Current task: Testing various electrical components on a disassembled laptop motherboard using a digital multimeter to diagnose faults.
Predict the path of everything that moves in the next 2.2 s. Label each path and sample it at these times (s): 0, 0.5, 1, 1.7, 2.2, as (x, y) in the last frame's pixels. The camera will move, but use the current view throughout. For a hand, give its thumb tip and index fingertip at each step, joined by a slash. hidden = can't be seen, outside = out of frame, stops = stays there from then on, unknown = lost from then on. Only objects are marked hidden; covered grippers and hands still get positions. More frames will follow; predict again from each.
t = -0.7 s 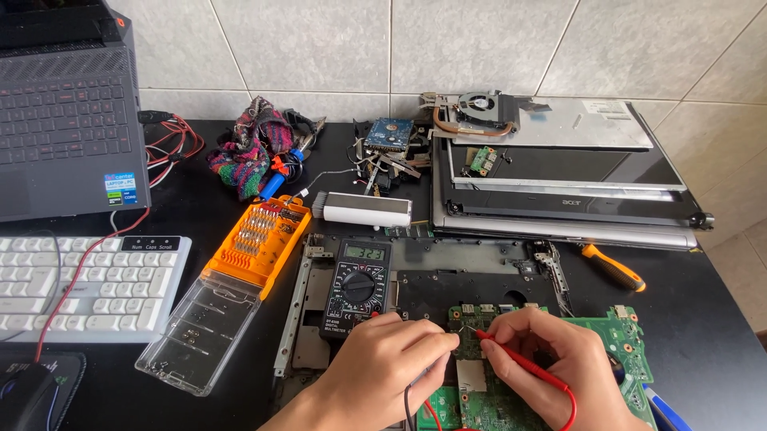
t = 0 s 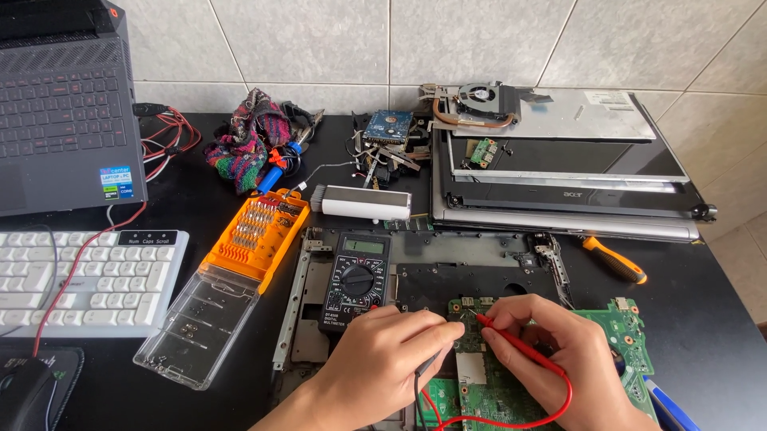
red multimeter probe: (519, 344) (524, 337) (524, 337) (529, 331) (522, 334)
left hand: (443, 340)/(459, 332) (454, 342)/(458, 330) (456, 349)/(462, 331) (452, 338)/(453, 328) (449, 333)/(446, 329)
right hand: (488, 336)/(500, 339) (493, 330)/(497, 323) (492, 327)/(498, 327) (495, 325)/(496, 321) (490, 329)/(490, 325)

